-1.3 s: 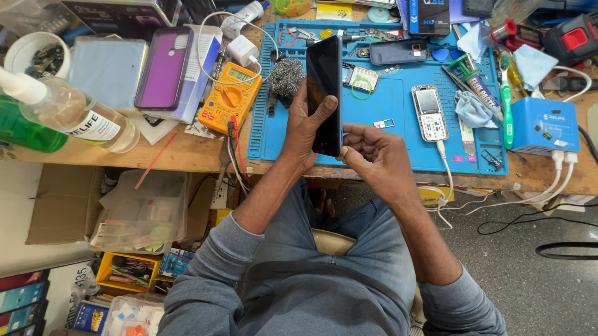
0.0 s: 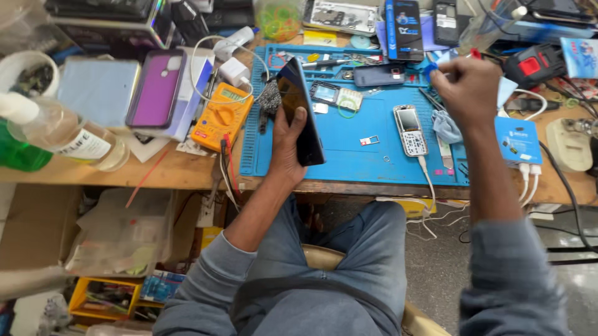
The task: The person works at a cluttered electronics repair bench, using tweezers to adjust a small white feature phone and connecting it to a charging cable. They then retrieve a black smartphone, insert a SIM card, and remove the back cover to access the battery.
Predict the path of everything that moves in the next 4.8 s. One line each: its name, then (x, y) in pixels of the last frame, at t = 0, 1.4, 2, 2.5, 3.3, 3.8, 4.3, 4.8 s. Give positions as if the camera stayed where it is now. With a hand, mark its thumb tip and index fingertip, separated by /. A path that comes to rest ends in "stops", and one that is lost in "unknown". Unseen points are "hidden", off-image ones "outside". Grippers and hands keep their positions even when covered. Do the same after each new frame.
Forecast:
black smartphone: (301, 110) (305, 113) (306, 114) (307, 115) (316, 121) (320, 131) (325, 139) (331, 143)
blue plastic pry pick: (431, 70) (348, 159) (348, 156) (346, 146) (354, 93) (362, 114) (368, 128) (375, 130)
left hand: (302, 111)/(299, 95) (322, 121)/(300, 97) (326, 124)/(299, 100) (329, 123)/(299, 101) (330, 126)/(309, 105) (331, 114)/(329, 113) (339, 133)/(332, 129) (345, 140)/(339, 134)
right hand: (431, 73)/(434, 72) (344, 161)/(346, 152) (342, 156)/(344, 148) (339, 148)/(343, 141) (343, 97)/(351, 85) (352, 114)/(358, 109) (358, 129)/(366, 125) (365, 131)/(374, 126)

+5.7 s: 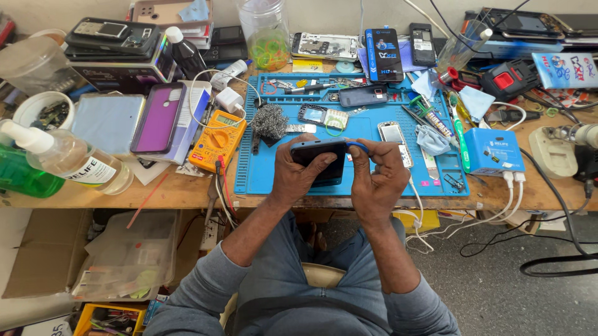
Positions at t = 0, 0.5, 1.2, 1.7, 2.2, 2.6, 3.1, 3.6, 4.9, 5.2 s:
black smartphone: (320, 161) (322, 158) (332, 156) (332, 158) (330, 158) (362, 140) (333, 164) (334, 163) (309, 162) (322, 159)
blue plastic pry pick: (356, 146) (358, 139) (365, 133) (330, 141) (310, 141) (385, 122) (362, 156) (352, 153) (300, 135) (372, 147)
left hand: (333, 158)/(328, 153) (335, 153)/(329, 148) (346, 150)/(343, 144) (349, 152)/(346, 137) (348, 147)/(337, 144) (350, 154)/(344, 131) (324, 170)/(319, 154) (326, 170)/(324, 151) (308, 165)/(296, 146) (310, 163)/(302, 151)
right hand: (352, 148)/(361, 145) (353, 138)/(359, 134) (361, 133)/(364, 126) (341, 141)/(336, 130) (325, 144)/(316, 135) (377, 130)/(378, 122) (356, 156)/(359, 152) (346, 155)/(349, 150) (303, 140)/(299, 132) (374, 142)/(373, 131)

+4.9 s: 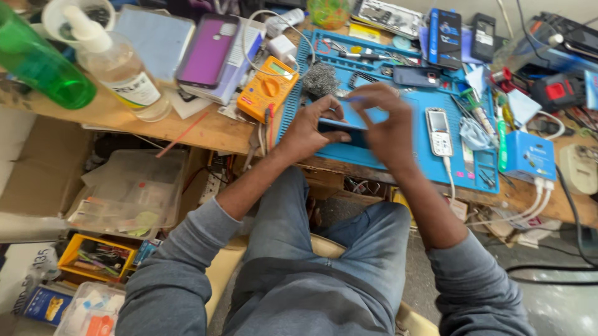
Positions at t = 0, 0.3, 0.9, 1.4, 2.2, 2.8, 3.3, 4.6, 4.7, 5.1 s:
black smartphone: (348, 133) (363, 132) (372, 118) (364, 101) (365, 103) (375, 107) (373, 105) (393, 121) (395, 123) (401, 127)
blue plastic pry pick: (355, 101) (412, 130) hidden hidden hidden (400, 126) stops
left hand: (346, 135)/(339, 113) (350, 133)/(344, 119) (369, 107)/(361, 75) (370, 121)/(351, 72) (369, 142)/(356, 75) (372, 142)/(358, 77) (367, 145)/(376, 71) (361, 160)/(406, 105) (361, 160)/(410, 107) (360, 156)/(421, 113)
right hand: (355, 106)/(355, 97) (416, 126)/(416, 115) (407, 143)/(388, 128) (375, 148)/(371, 125) (383, 146)/(375, 117) (378, 158)/(378, 109) (398, 94)/(408, 56) (423, 123)/(423, 109) (426, 126)/(426, 114) (433, 135)/(433, 123)

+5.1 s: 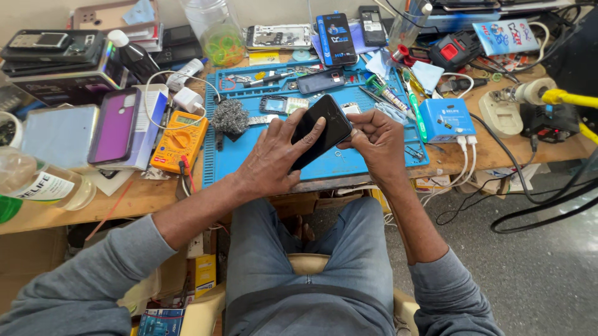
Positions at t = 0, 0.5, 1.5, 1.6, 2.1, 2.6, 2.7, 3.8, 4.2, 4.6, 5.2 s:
black smartphone: (318, 133) (293, 126) (284, 128) (284, 125) (286, 128) (278, 145) stops
blue plastic pry pick: (315, 132) (315, 132) (295, 108) (297, 108) (328, 111) (327, 140) (322, 145) (296, 137) (298, 136) (300, 135) (309, 140)
left hand: (293, 171)/(323, 117) (287, 167)/(292, 97) (309, 150)/(246, 88) (306, 149)/(243, 87) (273, 149)/(271, 103) (272, 151)/(291, 134) (270, 153)/(292, 136) (275, 155)/(290, 129) (272, 154)/(288, 127) (270, 155)/(287, 126) (271, 157)/(287, 131)
right hand: (351, 129)/(347, 119) (336, 123)/(331, 109) (295, 112)/(297, 99) (297, 111)/(299, 99) (327, 118)/(328, 105) (329, 144)/(326, 132) (322, 149)/(318, 137) (302, 141)/(297, 132) (298, 140)/(295, 134) (304, 139)/(301, 133) (312, 148)/(308, 143)

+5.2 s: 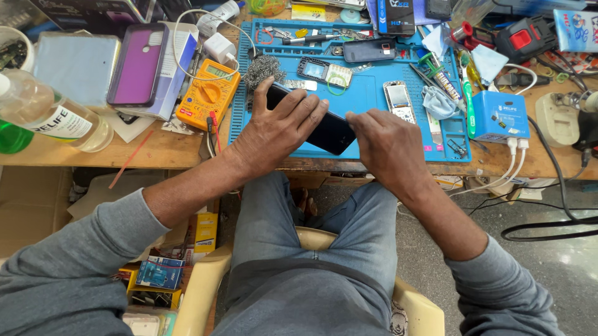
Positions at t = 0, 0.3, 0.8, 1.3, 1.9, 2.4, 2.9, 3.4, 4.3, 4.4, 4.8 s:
black smartphone: (311, 119) (307, 121) (304, 124) (304, 122) (305, 122) (299, 121) (295, 113) (314, 91) (323, 99) stops
blue plastic pry pick: (349, 116) (353, 119) (359, 124) (357, 120) (358, 121) (352, 128) (340, 137) hidden hidden hidden hidden
left hand: (302, 127)/(326, 101) (292, 126)/(317, 97) (288, 128)/(311, 101) (289, 129)/(312, 101) (290, 127)/(312, 98) (283, 126)/(307, 95) (276, 134)/(300, 88) (314, 110)/(314, 85) (330, 123)/(318, 85) (331, 124)/(318, 84) (333, 127)/(318, 86)
right hand: (351, 125)/(348, 119) (368, 138)/(365, 131) (358, 129)/(361, 117) (355, 125)/(356, 112) (360, 125)/(361, 116) (351, 129)/(354, 125) (336, 141)/(338, 133) (330, 122)/(338, 99) (345, 90)/(352, 41) (345, 90)/(352, 37) (346, 93)/(353, 42)

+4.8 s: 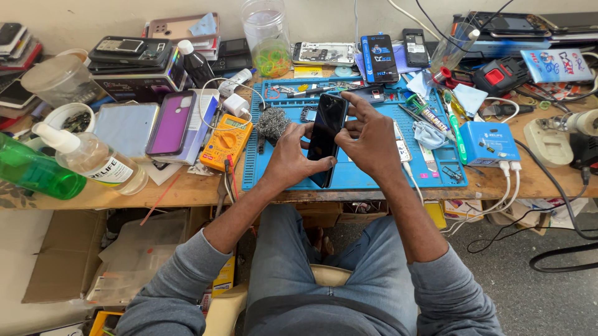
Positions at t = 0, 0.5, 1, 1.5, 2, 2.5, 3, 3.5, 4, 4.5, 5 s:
black smartphone: (326, 139) (326, 138) (328, 139) (329, 134) (332, 131) (332, 137) (333, 141) (326, 147) (323, 153) (326, 157) (326, 157)
left hand: (335, 163)/(320, 129) (334, 163)/(318, 125) (332, 164)/(320, 125) (330, 161)/(317, 118) (322, 164)/(315, 114) (319, 165)/(322, 115) (318, 168)/(323, 118) (303, 160)/(325, 125) (300, 160)/(322, 133) (301, 156)/(326, 135) (306, 152)/(325, 134)
right hand: (343, 132)/(345, 91) (345, 128)/(345, 92) (349, 127)/(348, 98) (353, 120)/(353, 99) (358, 128)/(359, 112) (367, 143)/(365, 125) (368, 151)/(367, 136) (371, 149)/(361, 138) (360, 156)/(352, 146) (361, 159)/(354, 149) (353, 166)/(353, 153)

